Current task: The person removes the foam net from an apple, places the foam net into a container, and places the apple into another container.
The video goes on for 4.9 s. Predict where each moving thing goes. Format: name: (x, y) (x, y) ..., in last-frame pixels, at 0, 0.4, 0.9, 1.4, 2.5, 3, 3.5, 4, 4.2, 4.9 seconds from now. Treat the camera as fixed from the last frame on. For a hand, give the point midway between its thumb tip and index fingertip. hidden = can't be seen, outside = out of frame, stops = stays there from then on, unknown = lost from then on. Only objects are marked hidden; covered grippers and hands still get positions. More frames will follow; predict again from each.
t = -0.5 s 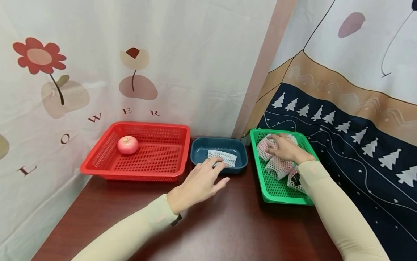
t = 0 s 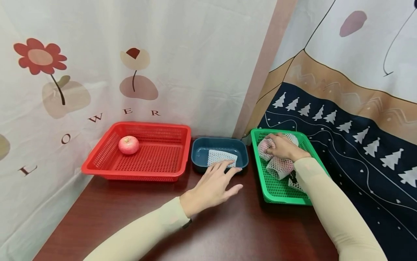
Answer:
left hand: (236, 179) (248, 182) (258, 184) (264, 183) unknown

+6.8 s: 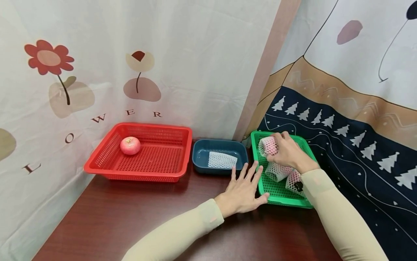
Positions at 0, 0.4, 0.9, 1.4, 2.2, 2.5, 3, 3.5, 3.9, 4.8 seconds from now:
red apple: (270, 146) (269, 147) (264, 149) (260, 154) (246, 164) (239, 170) (226, 182) (221, 189) stops
white foam net: (268, 146) (267, 146) (262, 149) (258, 153) (244, 164) (237, 170) (224, 182) (219, 189) stops
left hand: (260, 180) (259, 182) (251, 184) (238, 184) (216, 180) (210, 180) (204, 183) (200, 186) (199, 187) (200, 190)
right hand: (264, 145) (263, 144) (259, 146) (254, 150) (238, 163) (231, 168) (218, 180) (214, 187) (213, 188) (212, 191)

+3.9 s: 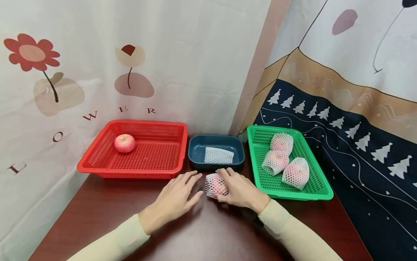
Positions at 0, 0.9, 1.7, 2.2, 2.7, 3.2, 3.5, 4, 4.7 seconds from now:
red apple: (218, 186) (218, 188) (220, 187) (219, 185) (219, 183) (218, 184) (217, 184) (213, 184) (209, 184)
left hand: (196, 184) (197, 187) (196, 185) (197, 183) (198, 183) (202, 182) (205, 182) (206, 182) (208, 184)

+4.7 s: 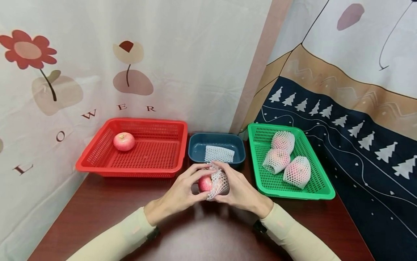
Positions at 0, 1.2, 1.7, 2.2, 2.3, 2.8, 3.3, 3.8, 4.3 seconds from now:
red apple: (209, 183) (206, 180) (202, 176) (201, 174) (200, 174) (199, 174) (198, 174) (198, 177) (198, 179)
white foam net: (219, 183) (218, 180) (216, 176) (219, 178) (220, 178) (225, 177) (229, 171) (231, 164) (231, 157)
left hand: (208, 183) (205, 180) (200, 177) (199, 174) (199, 174) (198, 174) (198, 175) (197, 177) (198, 180)
right hand: (206, 180) (215, 171) (217, 172) (219, 179) (219, 179) (223, 174) (227, 167) (230, 160) (231, 153)

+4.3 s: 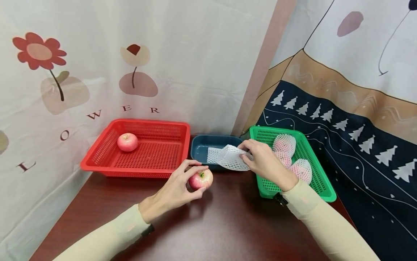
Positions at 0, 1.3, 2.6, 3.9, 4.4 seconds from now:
red apple: (201, 179) (203, 182) (201, 180) (201, 176) (198, 171)
white foam net: (233, 158) (223, 140) (221, 149) stops
left hand: (201, 180) (203, 183) (202, 182) (202, 178) (198, 172)
right hand: (233, 154) (222, 137) (215, 153) (214, 158) (215, 153)

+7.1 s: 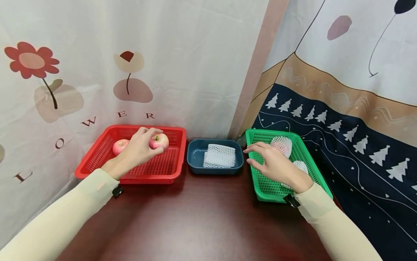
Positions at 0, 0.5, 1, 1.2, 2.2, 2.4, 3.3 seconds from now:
red apple: (158, 142) (152, 140) (149, 141) (148, 141) (143, 146) stops
left hand: (157, 141) (149, 138) (145, 139) (145, 139) (139, 143) stops
right hand: (241, 157) (250, 156) (256, 156) (257, 156) (261, 156) (263, 155) (271, 152)

